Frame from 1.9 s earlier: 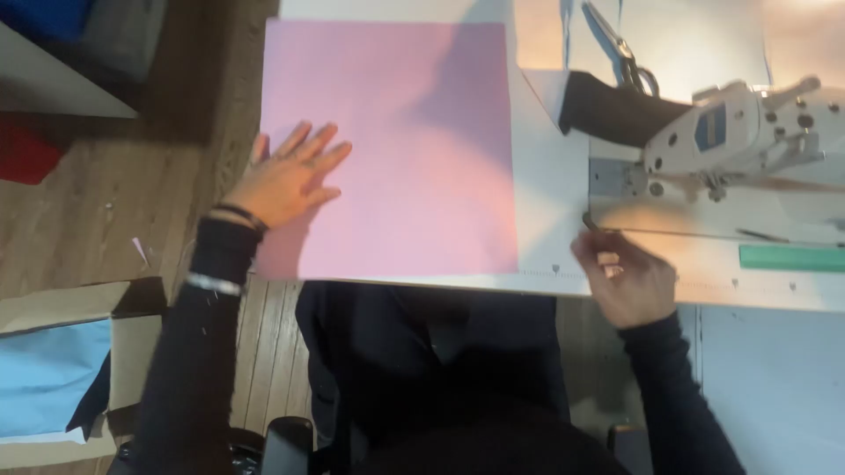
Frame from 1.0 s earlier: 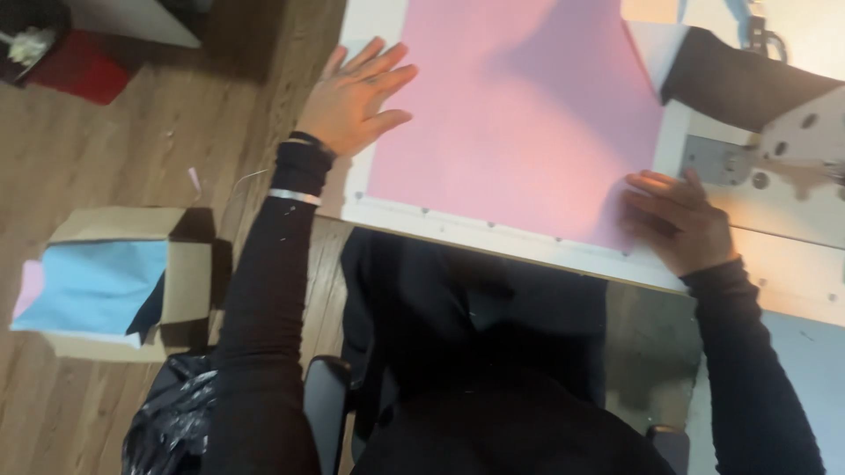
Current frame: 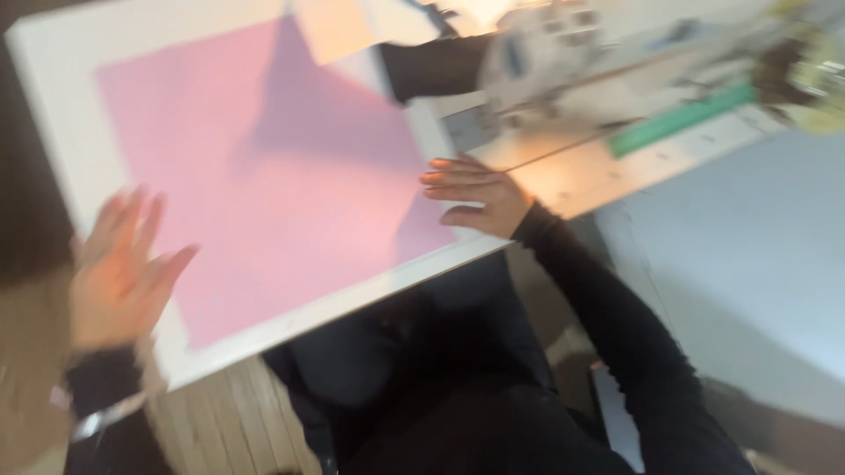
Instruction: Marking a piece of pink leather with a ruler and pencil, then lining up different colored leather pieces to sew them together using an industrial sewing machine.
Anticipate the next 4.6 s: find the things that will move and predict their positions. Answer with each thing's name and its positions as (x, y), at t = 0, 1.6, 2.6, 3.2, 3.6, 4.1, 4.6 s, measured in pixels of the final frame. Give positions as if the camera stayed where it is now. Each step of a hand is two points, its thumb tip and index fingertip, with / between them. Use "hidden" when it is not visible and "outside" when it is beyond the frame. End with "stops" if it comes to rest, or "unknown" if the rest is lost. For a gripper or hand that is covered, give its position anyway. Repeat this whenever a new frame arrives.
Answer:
green plastic ruler: (687, 119) (335, 256) (318, 288) (324, 293) outside (353, 296) (346, 295)
left hand: (192, 260)/(158, 205) (304, 369)/(278, 345) (340, 361)/(302, 315) (329, 366)/(306, 322) (258, 356)/(228, 358) (349, 372)/(350, 375) (292, 363)/(267, 337)
right hand: (444, 223)/(429, 196) (302, 322)/(257, 283) (476, 241)/(472, 235) (530, 234)/(536, 226) (461, 225)/(436, 223) (483, 246)/(477, 257) (464, 276)/(457, 268)

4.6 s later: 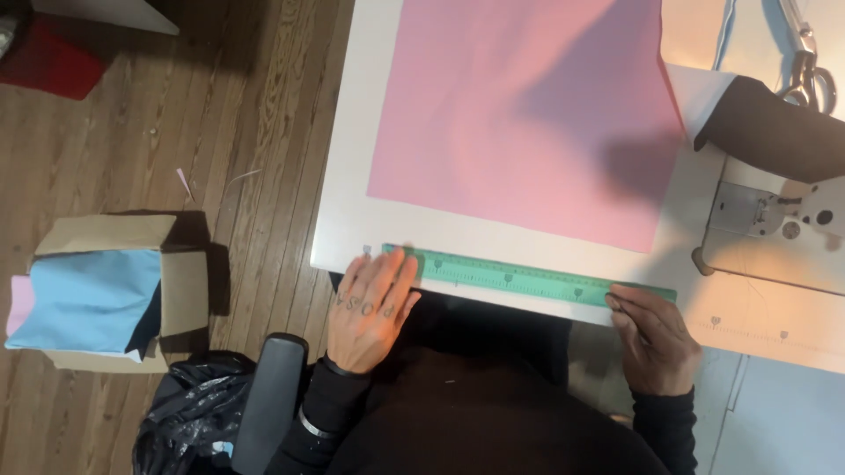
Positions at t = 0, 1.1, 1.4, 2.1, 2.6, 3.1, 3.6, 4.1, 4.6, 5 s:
green plastic ruler: (528, 280) (525, 261) (525, 259) (510, 250) (500, 250) (501, 251) (502, 248) (504, 245) (403, 265) (489, 163)
dark pencil: hidden hidden hidden (669, 297) (548, 220) (513, 228) (513, 225) (535, 220) (619, 177) (617, 186)
left hand: (414, 294)/(411, 261) (429, 293)/(398, 245) (432, 294)/(399, 244) (454, 295)/(438, 251) (476, 293)/(458, 233) (476, 290)/(461, 232) (477, 288)/(461, 231) (475, 286)/(461, 230) (383, 268)/(408, 252) (480, 82)/(527, 78)
right hand: (617, 313)/(616, 301) (611, 312)/(619, 302) (612, 312)/(619, 302) (662, 287)/(674, 265) (544, 227)/(537, 218) (505, 224)/(503, 224) (506, 223)/(504, 223) (532, 218)/(528, 210) (583, 221)/(594, 186) (584, 228)/(592, 195)

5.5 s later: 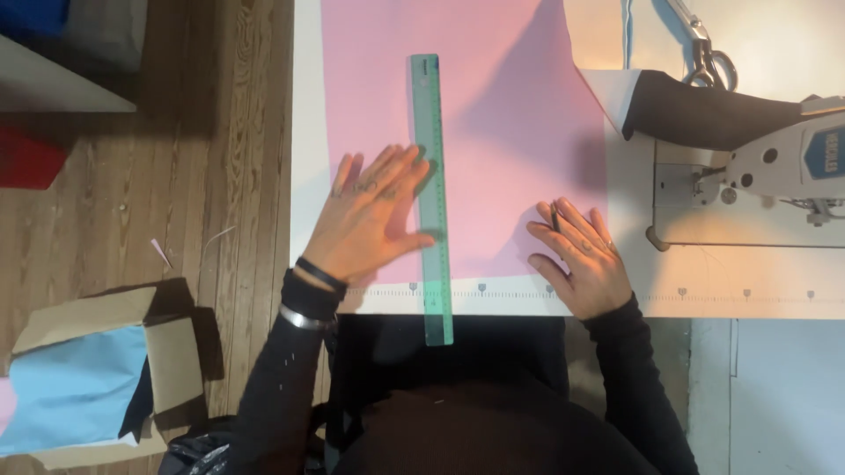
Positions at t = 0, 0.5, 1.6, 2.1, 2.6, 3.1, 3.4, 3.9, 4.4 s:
green plastic ruler: (432, 201) (425, 185) (427, 188) stops
left hand: (436, 254)/(426, 165) (434, 274)/(422, 170) stops

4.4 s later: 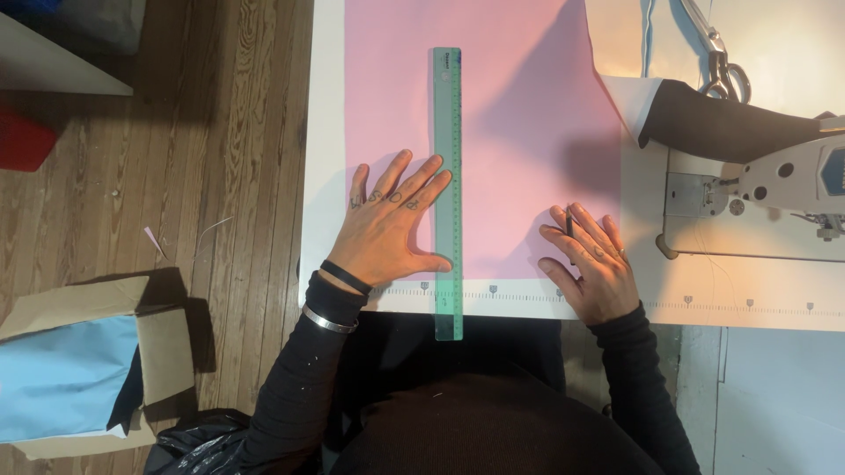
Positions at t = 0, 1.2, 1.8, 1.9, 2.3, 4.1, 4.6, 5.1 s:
green plastic ruler: (448, 194) (457, 199) (458, 197) (459, 197) (459, 196) (502, 293) (689, 384) (653, 378)
dark pencil: (569, 222) (523, 77) (494, 71) (494, 70) (490, 72) hidden hidden hidden
left hand: (452, 277)/(447, 174) (451, 281)/(451, 178) (453, 281)/(450, 176) (453, 281)/(450, 176) (452, 282)/(451, 176) (447, 328)/(460, 317) (439, 299)/(454, 273) (465, 299)/(488, 267)
right hand: (543, 264)/(547, 232) (527, 83)/(518, 75) (499, 77)/(497, 64) (498, 77)/(497, 65) (494, 80)/(492, 66) (670, 404)/(645, 379) (816, 367)/(767, 378) (740, 327)/(711, 357)

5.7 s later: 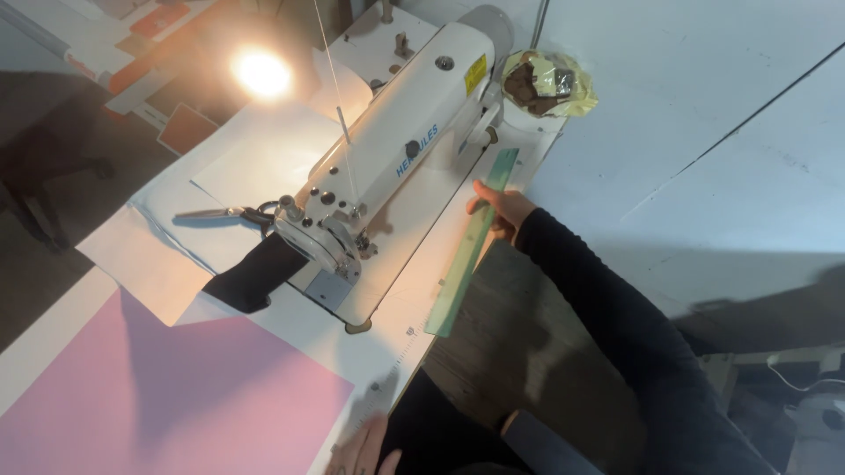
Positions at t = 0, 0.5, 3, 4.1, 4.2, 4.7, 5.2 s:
green plastic ruler: (471, 241) (479, 237) (472, 180) (477, 164) stops
left hand: (393, 443)/(378, 413) (456, 319)/(464, 291) outside/(341, 456) (481, 256)/(451, 216) (483, 264)/(461, 215) outside outside
right hand: (479, 180)/(478, 209) (494, 182)/(496, 216) (616, 156)/(604, 148) (535, 201)/(532, 186) (536, 217)/(536, 201) (363, 348)/(355, 335) (167, 242)/(180, 221)

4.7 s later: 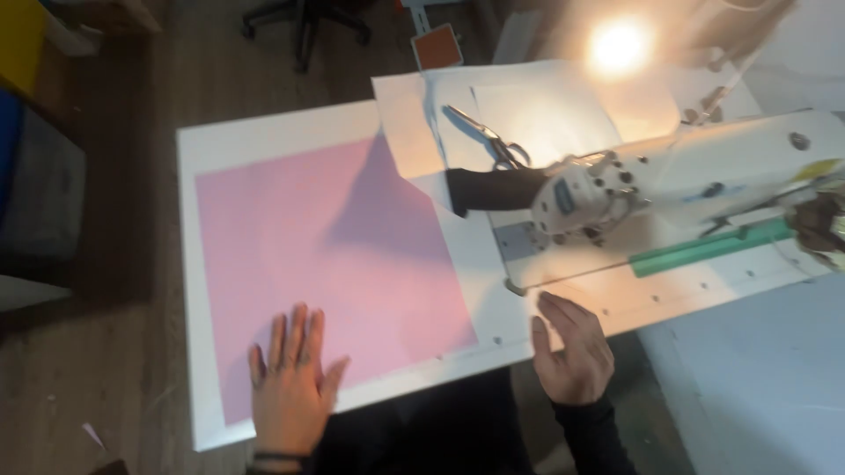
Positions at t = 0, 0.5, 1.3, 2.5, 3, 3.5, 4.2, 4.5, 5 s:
metal scissors: (491, 139) (489, 143) (549, 338) (633, 294) (633, 294) (633, 294) (633, 294) hidden hidden
blue, white and black leather piece: (522, 125) (522, 125) (522, 125) (367, 119) (335, 263) (353, 292) (263, 221) outside (218, 387)
left hand: (344, 363)/(311, 316) (338, 362)/(311, 315) (348, 288)/(350, 232) (598, 120)/(599, 93) (166, 315)/(121, 297) (153, 359)/(181, 341) (175, 343)/(99, 313) outside outside
right hand: (538, 316)/(545, 301) (438, 119)/(454, 110) (508, 349)/(494, 339) (586, 251)/(506, 214) (486, 271)/(482, 249) (497, 236)/(489, 216) (331, 223)/(296, 188) (112, 392)/outside (146, 428)/(127, 367)

